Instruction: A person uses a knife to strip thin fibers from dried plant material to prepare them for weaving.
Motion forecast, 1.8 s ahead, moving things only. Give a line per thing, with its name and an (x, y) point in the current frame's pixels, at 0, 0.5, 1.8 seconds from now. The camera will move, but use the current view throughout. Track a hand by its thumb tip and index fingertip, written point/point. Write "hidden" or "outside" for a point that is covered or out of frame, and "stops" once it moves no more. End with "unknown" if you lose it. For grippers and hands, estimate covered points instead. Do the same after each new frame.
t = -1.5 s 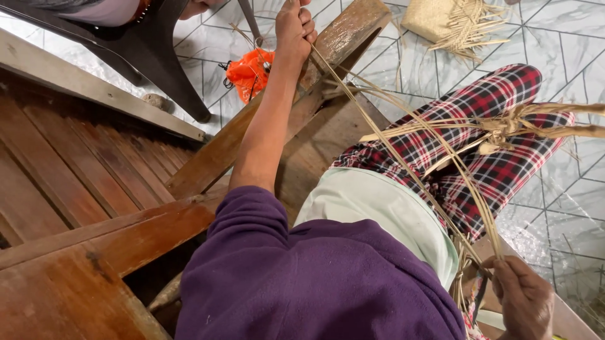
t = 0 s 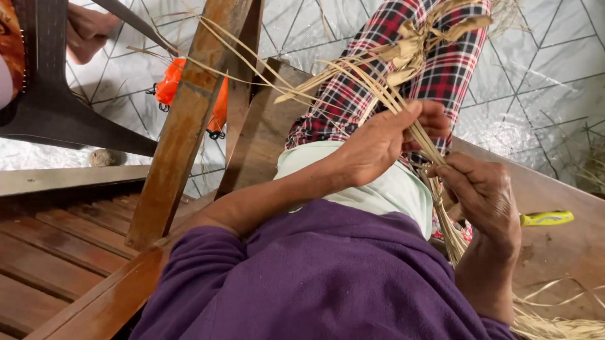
bunch of thin dried fiber strips: (397, 109) (367, 107) (322, 138)
left hand: (416, 106)/(442, 117) (376, 95)/(386, 114) (316, 120)/(336, 136)
right hand: (439, 167)/(432, 179) (447, 149)/(434, 150) (391, 195)/(388, 190)

